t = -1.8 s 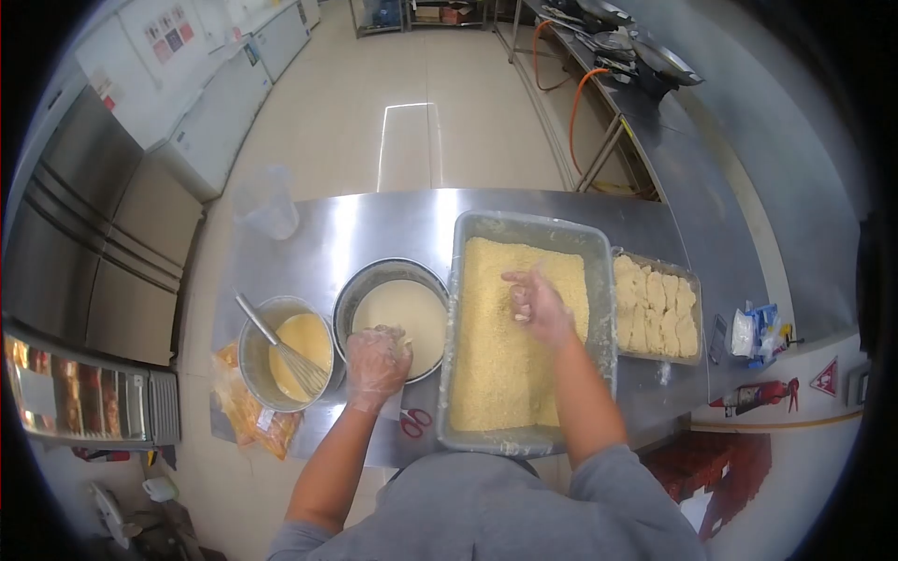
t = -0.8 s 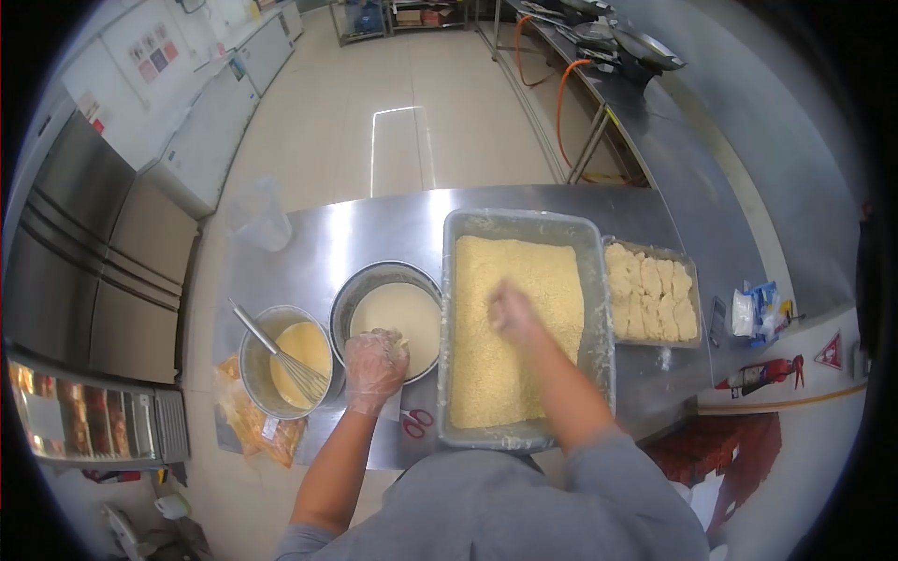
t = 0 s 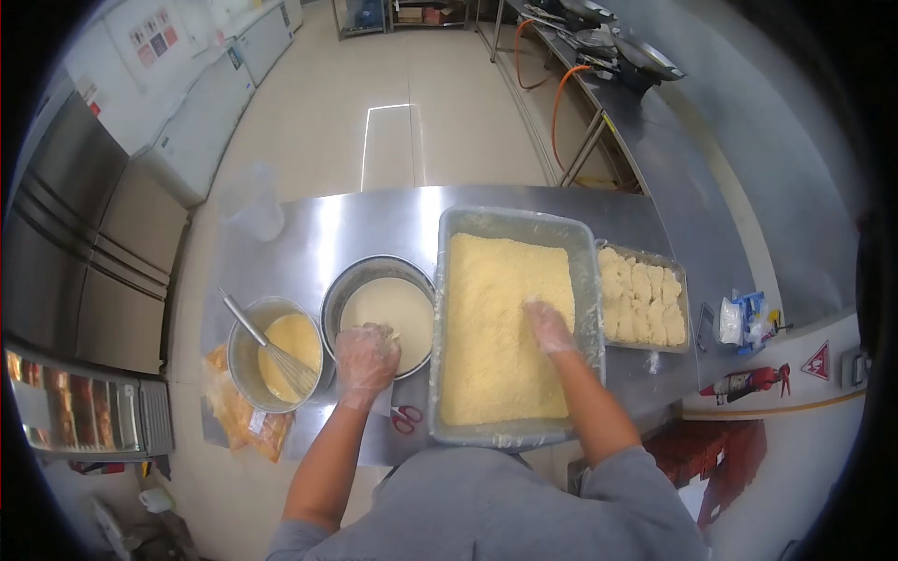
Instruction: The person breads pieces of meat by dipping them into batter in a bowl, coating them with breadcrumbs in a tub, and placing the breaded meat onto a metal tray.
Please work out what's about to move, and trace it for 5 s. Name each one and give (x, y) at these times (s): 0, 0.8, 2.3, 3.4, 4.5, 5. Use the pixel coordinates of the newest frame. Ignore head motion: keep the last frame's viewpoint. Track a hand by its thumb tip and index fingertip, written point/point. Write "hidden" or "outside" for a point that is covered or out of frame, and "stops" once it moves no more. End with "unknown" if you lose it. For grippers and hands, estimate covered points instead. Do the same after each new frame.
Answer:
right hand: (527, 300)/(527, 309) (529, 290)/(524, 300) (446, 315)/(460, 272) (458, 271)/(481, 242) (484, 289)/(492, 276) (478, 319)/(483, 325)

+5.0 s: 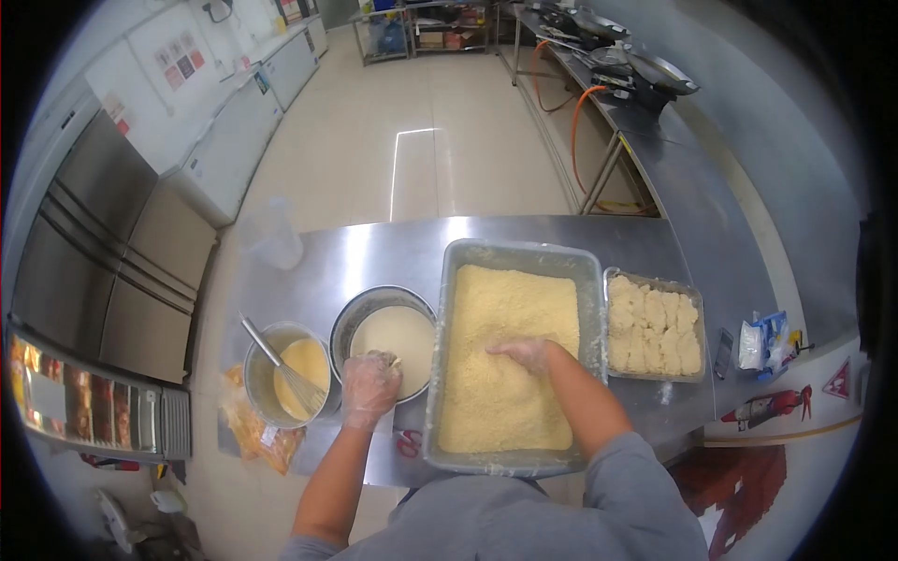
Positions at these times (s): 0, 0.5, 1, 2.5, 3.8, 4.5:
breaded meat piece: hidden (489, 342) (507, 322) (587, 305) (648, 325) (665, 318)
right hand: (484, 350)/(491, 354) (488, 354)/(493, 338) (508, 332)/(504, 318) (631, 291)/(588, 278) (648, 319)/(634, 332) (681, 309)/(654, 298)

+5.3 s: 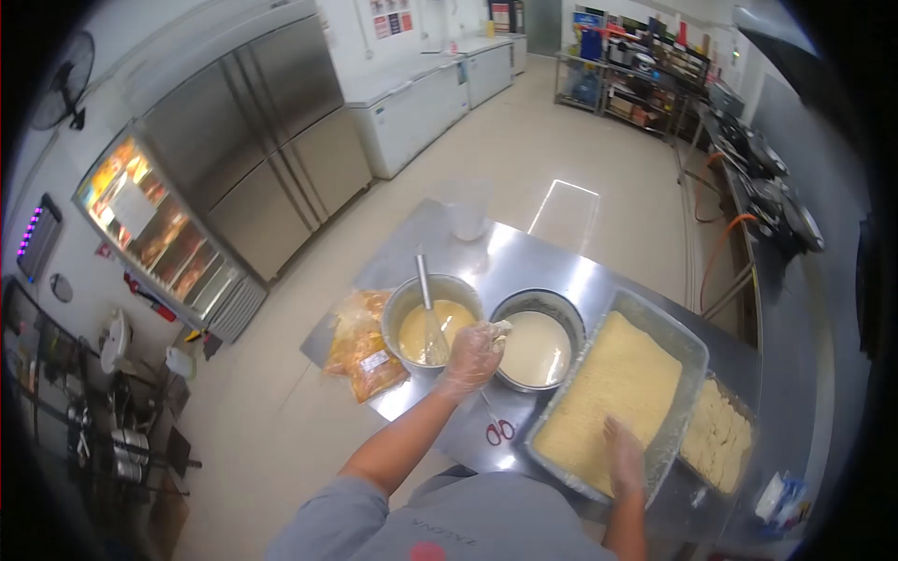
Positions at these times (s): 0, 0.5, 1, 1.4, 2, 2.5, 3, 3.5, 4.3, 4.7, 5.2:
marinated meat piece: hidden hidden hidden hidden hidden (344, 321) (336, 313) (334, 291) (527, 322) (526, 341) (524, 361)
left hand: (498, 341)/(504, 329) (335, 318)/(335, 319) (354, 332)/(357, 330) (357, 340)/(359, 339) (348, 337)/(349, 336) (343, 331)/(343, 323) (330, 302)/(335, 303) (326, 274)/(339, 276) (529, 316)/(538, 296) (539, 331)/(541, 325) (525, 339)/(529, 331)
right hand: (615, 432)/(611, 422) (625, 428)/(618, 426) (630, 437)/(627, 433) stops

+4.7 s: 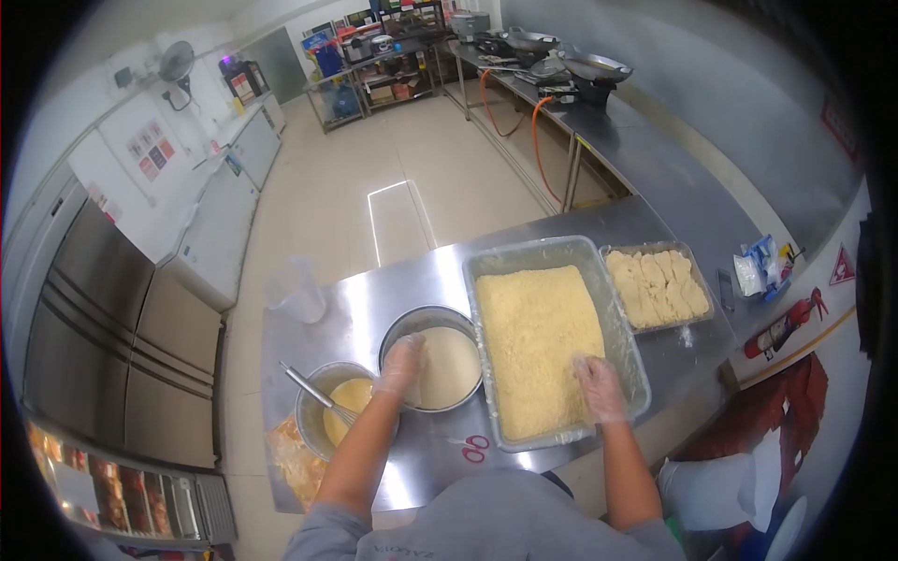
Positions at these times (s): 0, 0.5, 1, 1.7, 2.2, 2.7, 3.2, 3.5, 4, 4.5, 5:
marinated meat piece: (424, 370) (440, 380) (441, 381) (425, 365) (440, 382) (417, 368) (427, 369) (422, 364) (411, 358) (415, 354) (425, 368)
left hand: (429, 351)/(427, 344) (425, 364)/(423, 355) (422, 367)/(419, 361) (423, 363)/(417, 362) (431, 375)/(427, 372) (421, 355)/(405, 349) (426, 356)/(409, 350) (424, 352)/(401, 352) (418, 347)/(394, 349) (419, 343)/(398, 344) (431, 357)/(412, 358)

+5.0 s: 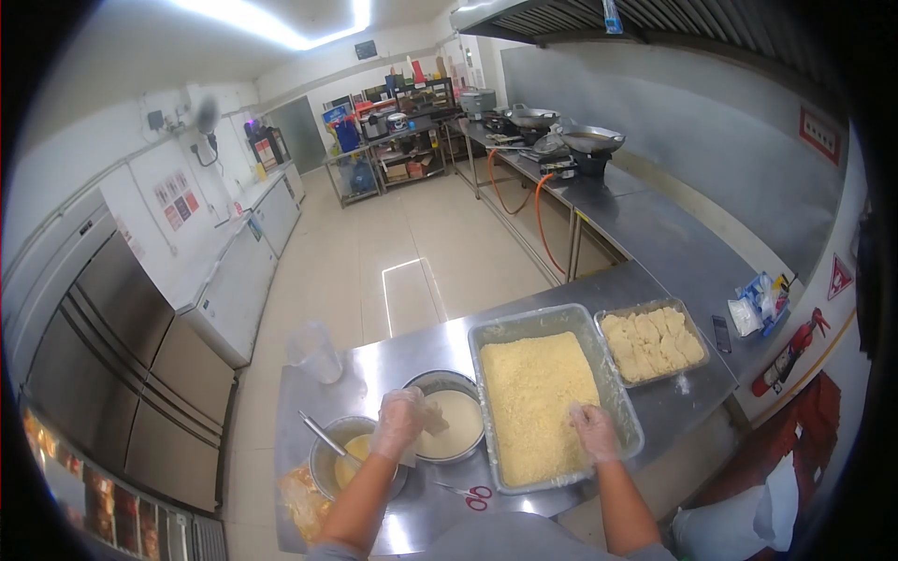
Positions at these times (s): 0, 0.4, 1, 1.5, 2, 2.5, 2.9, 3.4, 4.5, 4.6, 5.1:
marinated meat piece: (432, 418) (433, 417) (433, 413) (420, 387) (441, 412) (436, 418) (443, 416) (441, 417) (451, 414) (444, 414) (440, 416)
left hand: (438, 409)/(421, 409) (440, 410)/(424, 416) (437, 404)/(420, 408) (410, 375)/(396, 379) (442, 400)/(426, 406) (437, 410)/(420, 416) (432, 409)/(424, 415) (421, 411)/(412, 417) (441, 408)/(425, 417) (433, 411)/(418, 420) (428, 413)/(418, 421)
right hand: (573, 411)/(574, 419) (575, 413)/(576, 418) (574, 413)/(573, 416) (573, 411)/(572, 415) (572, 414)/(571, 417) (580, 394)/(582, 400) (562, 392)/(561, 394) (572, 360)/(572, 360) (637, 349)/(638, 353) (630, 342)/(629, 345) (509, 404)/(509, 397)

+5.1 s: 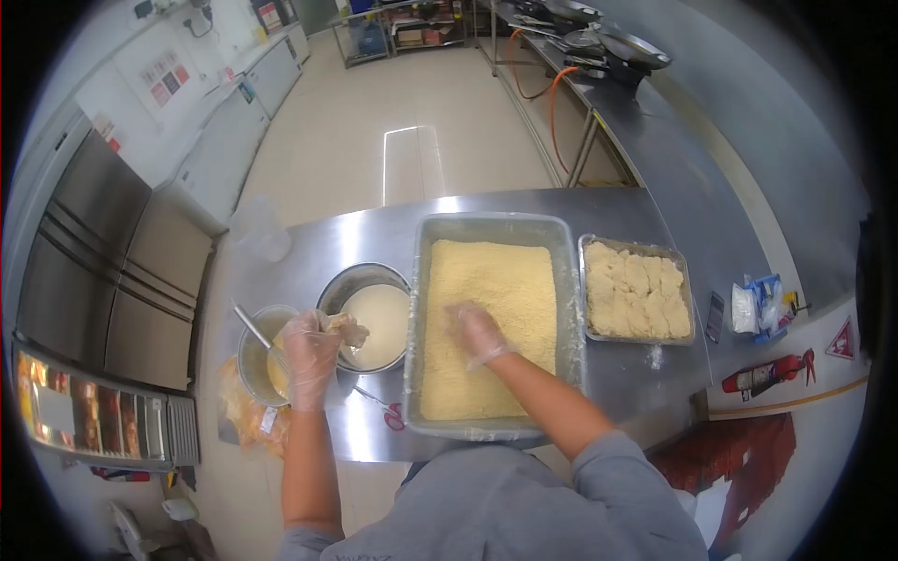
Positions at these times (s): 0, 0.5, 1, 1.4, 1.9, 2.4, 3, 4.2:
right hand: (446, 323)/(449, 312) (456, 321)/(460, 320) (477, 331)/(480, 334) (430, 365)/(432, 360) (566, 293)/(565, 296) (673, 283)/(671, 279) (651, 254)/(645, 257) (446, 324)/(456, 312)

